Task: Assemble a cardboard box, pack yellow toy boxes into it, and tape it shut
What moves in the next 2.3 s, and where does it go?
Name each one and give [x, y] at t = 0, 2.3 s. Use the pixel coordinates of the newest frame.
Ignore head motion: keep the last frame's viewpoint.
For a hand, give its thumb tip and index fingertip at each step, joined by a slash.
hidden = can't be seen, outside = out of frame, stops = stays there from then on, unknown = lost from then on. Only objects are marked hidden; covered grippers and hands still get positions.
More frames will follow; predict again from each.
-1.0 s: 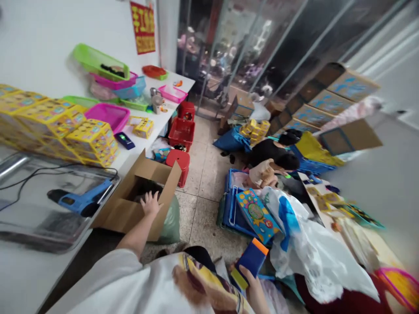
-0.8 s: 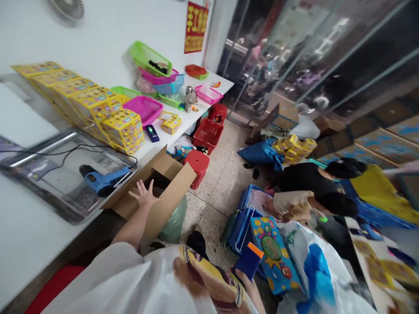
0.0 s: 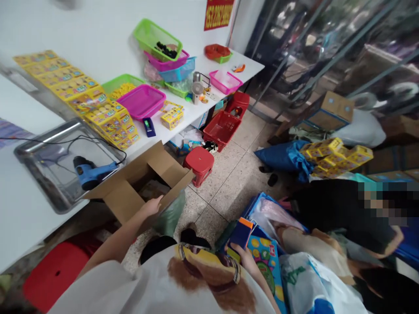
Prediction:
brown cardboard box: [141, 188] [254, 153]
blue and orange tape dispenser with yellow tape: [240, 238] [295, 164]
left hand: [160, 205]/[162, 197] [235, 151]/[230, 146]
right hand: [230, 244]/[228, 246] [278, 163]/[282, 165]

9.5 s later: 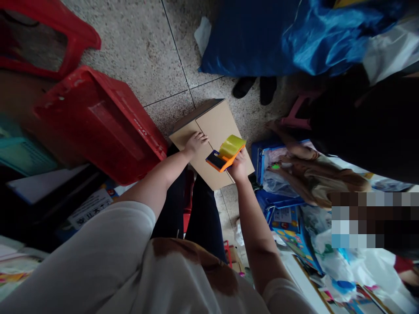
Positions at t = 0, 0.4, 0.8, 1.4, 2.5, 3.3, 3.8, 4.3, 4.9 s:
blue and orange tape dispenser with yellow tape: [226, 154] [234, 158] [239, 160] hidden hidden hidden hidden hidden hidden
right hand: [225, 157]/[221, 160] [238, 160]/[233, 168] [241, 160]/[239, 169] unknown

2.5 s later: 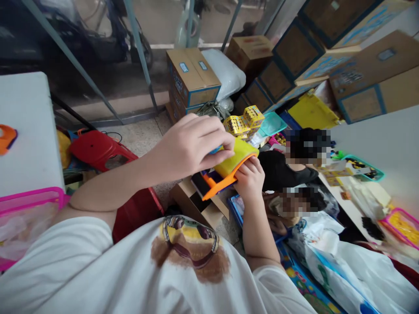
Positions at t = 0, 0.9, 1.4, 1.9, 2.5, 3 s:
blue and orange tape dispenser with yellow tape: [228, 166] [255, 176] hidden hidden [254, 170] [238, 188]
left hand: [231, 152]/[226, 152] [215, 192]/[240, 199] [245, 187]/[257, 190] [287, 163]/[275, 178] [270, 160]/[266, 185] [266, 162]/[267, 173]
right hand: [235, 167]/[225, 169] [251, 175]/[244, 180] unknown

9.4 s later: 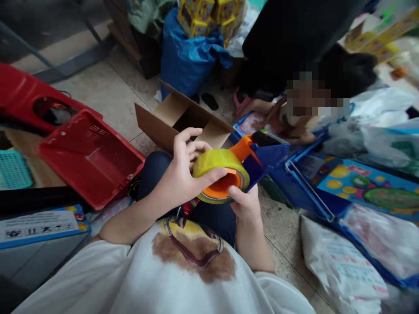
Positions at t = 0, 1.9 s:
blue and orange tape dispenser with yellow tape: [237, 168] [243, 238]
left hand: [226, 173]/[205, 127] [206, 289]/[231, 282]
right hand: [225, 185]/[228, 171] [241, 227]/[240, 208]

